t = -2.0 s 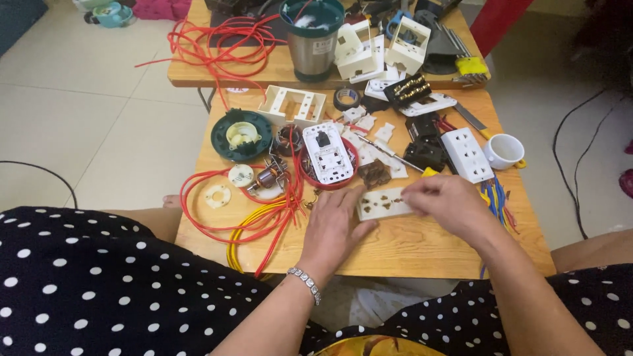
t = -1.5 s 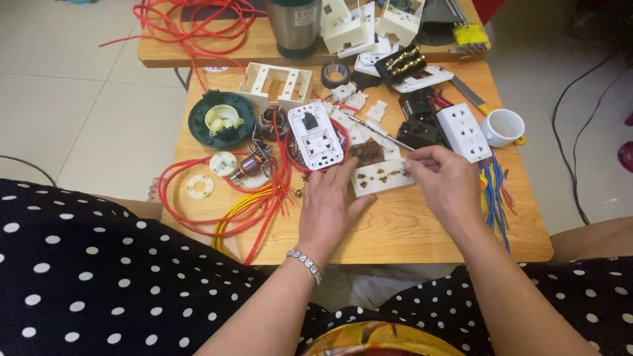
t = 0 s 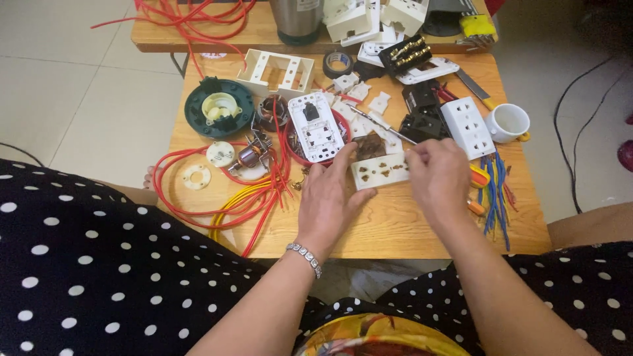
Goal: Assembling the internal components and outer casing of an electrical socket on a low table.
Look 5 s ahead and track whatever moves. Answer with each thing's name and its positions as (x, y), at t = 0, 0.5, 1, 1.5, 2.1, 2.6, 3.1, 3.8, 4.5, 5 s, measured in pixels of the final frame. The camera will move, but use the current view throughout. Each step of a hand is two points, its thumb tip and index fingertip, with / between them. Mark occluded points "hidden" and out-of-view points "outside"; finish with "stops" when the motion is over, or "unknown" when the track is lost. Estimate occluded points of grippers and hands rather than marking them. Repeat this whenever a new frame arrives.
white rectangular socket block with brass contacts: (382, 171) (371, 172) (366, 173) (380, 171) (363, 174) (372, 172) (370, 170) (366, 171) (381, 168) (383, 170)
left hand: (373, 191)/(352, 144) (372, 192)/(352, 142) (371, 192)/(351, 144) (374, 191)/(352, 145) (373, 191)/(351, 143) (373, 193)/(350, 144) (372, 190)/(352, 145) (371, 191)/(351, 150) (373, 193)/(354, 157) (375, 192)/(357, 157)
right hand: (408, 156)/(415, 156) (380, 166)/(384, 164) (376, 168)/(381, 168) (401, 158)/(408, 159) (373, 165)/(378, 164) (386, 162)/(391, 162) (375, 175)/(378, 173) (374, 170)/(379, 171) (386, 186)/(390, 185) (395, 182)/(395, 181)

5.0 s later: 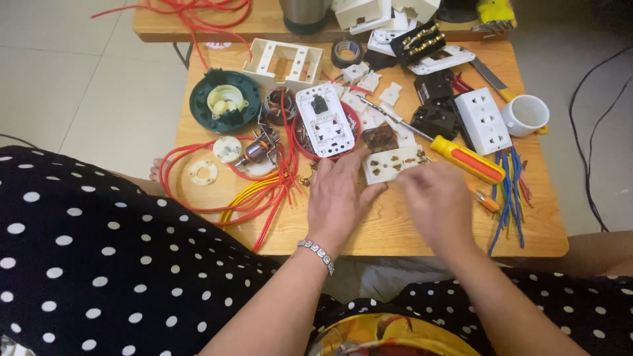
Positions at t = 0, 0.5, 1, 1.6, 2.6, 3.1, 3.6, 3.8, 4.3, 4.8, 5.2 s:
white rectangular socket block with brass contacts: (394, 164) (394, 162) (393, 160) (393, 161) (391, 158) (395, 154) (399, 148) (399, 146) (397, 154) (399, 154) (397, 159)
right hand: (406, 177)/(405, 175) (407, 172)/(409, 171) (423, 172)/(423, 172) (415, 172)/(416, 170) (385, 179)/(386, 178) (373, 181)/(378, 181) (371, 173)/(377, 173) (374, 175)/(383, 176) (380, 181)/(387, 184) (383, 181)/(390, 184) (423, 162)/(422, 152)

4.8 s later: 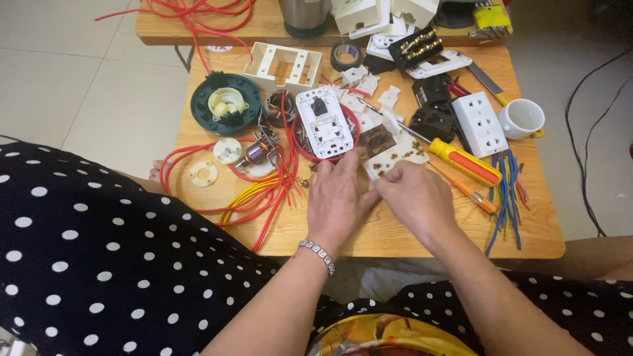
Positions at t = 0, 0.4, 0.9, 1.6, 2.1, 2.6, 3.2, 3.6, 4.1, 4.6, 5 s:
white rectangular socket block with brass contacts: (396, 158) (393, 164) (392, 165) (388, 167) (385, 172) (392, 172) (390, 175) (393, 177) (391, 175) (398, 186) (399, 183)
left hand: (379, 193)/(363, 154) (390, 195)/(371, 156) (385, 193)/(370, 161) (389, 193)/(369, 158) (387, 193)/(374, 161) (388, 196)/(370, 166) (396, 197)/(384, 162) (398, 199)/(384, 164) (397, 199)/(381, 159) (402, 185)/(375, 143) (407, 188)/(375, 145)
right hand: (380, 185)/(387, 188) (419, 167)/(418, 156) (409, 169)/(408, 163) (405, 169)/(406, 164) (398, 160)/(403, 157) (414, 149)/(417, 147) (416, 166)/(420, 163) (415, 161)/(418, 158) (421, 174)/(421, 171) (414, 162)/(415, 159) (410, 160)/(409, 157)

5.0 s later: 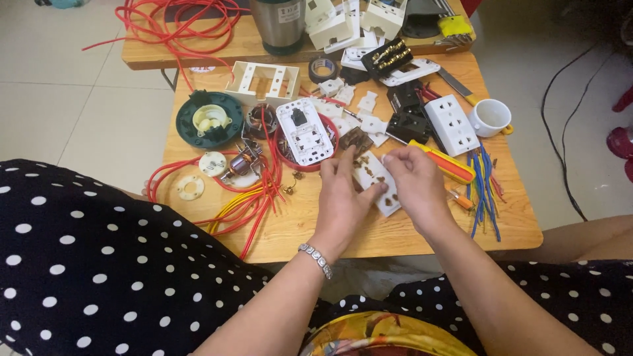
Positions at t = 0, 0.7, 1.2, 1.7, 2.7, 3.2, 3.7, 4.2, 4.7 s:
white rectangular socket block with brass contacts: (377, 183) (373, 162) (379, 154) (365, 171) (371, 164) (374, 159) (375, 159) (358, 173) (362, 173)
left hand: (384, 188)/(352, 148) (374, 183)/(360, 177) (369, 183)/(363, 179) (367, 185)/(360, 180) (368, 183)/(359, 182) (365, 183)/(358, 180) (367, 184)/(359, 180) (365, 184)/(361, 183) (366, 187)/(359, 188)
right hand: (386, 160)/(386, 158) (397, 154)/(400, 149) (369, 169)/(371, 168) (375, 159)/(379, 162) (387, 154)/(390, 158) (377, 165)/(382, 171) (381, 164)/(384, 169) (362, 166)/(369, 167) (368, 165)/(374, 169)

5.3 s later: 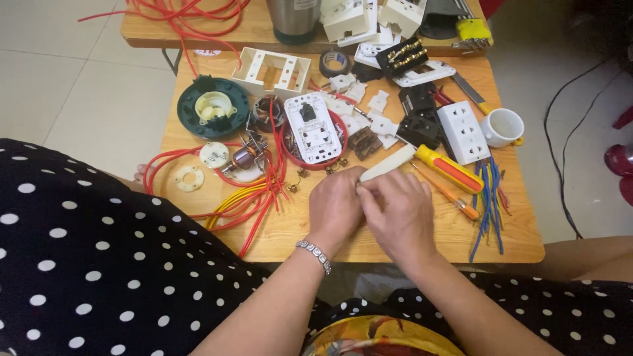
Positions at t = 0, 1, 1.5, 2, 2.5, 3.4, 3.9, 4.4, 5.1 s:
white rectangular socket block with brass contacts: (387, 164) (389, 166) (388, 167) (389, 168) (386, 164) (374, 159) (379, 159) (391, 165) (388, 160)
left hand: (374, 185)/(368, 187) (381, 189)/(373, 187) (382, 190)/(373, 188) (381, 190)/(372, 189) (382, 185)/(370, 187) (374, 177)/(361, 182) (376, 177)/(364, 181) (397, 197)/(389, 171) (399, 176)/(395, 166)
right hand: (365, 187)/(370, 189) (415, 157)/(416, 149) (409, 152)/(413, 147) (416, 155)/(417, 153) (411, 162)/(412, 157) (379, 168)/(379, 166) (374, 171)/(374, 168) (414, 141)/(416, 134) (395, 164)/(392, 157)

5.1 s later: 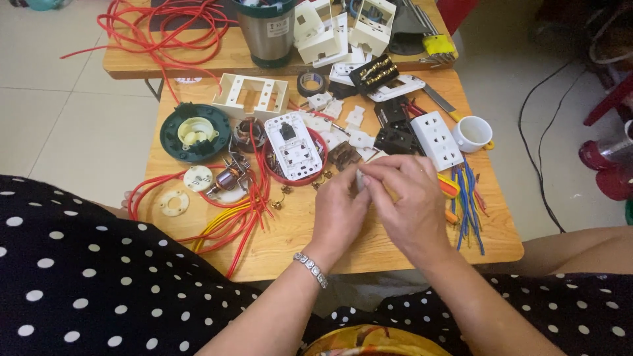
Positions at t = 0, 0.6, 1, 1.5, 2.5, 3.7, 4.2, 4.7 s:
white rectangular socket block with brass contacts: (364, 172) (371, 171) (373, 169) (370, 167) (364, 176) (353, 175) (357, 174) (346, 181)
left hand: (376, 187)/(372, 177) (379, 187)/(371, 182) (377, 186)/(370, 184) (378, 185)/(370, 178) (374, 188)/(370, 181) (363, 186)/(357, 179) (364, 188)/(355, 182) (362, 188)/(355, 183)
right hand: (371, 176)/(367, 170) (386, 158)/(382, 155) (391, 157)/(386, 153) (385, 166)/(380, 161) (370, 167)/(371, 162) (370, 171)/(370, 165) (372, 171)/(375, 166) (358, 179)/(358, 172)

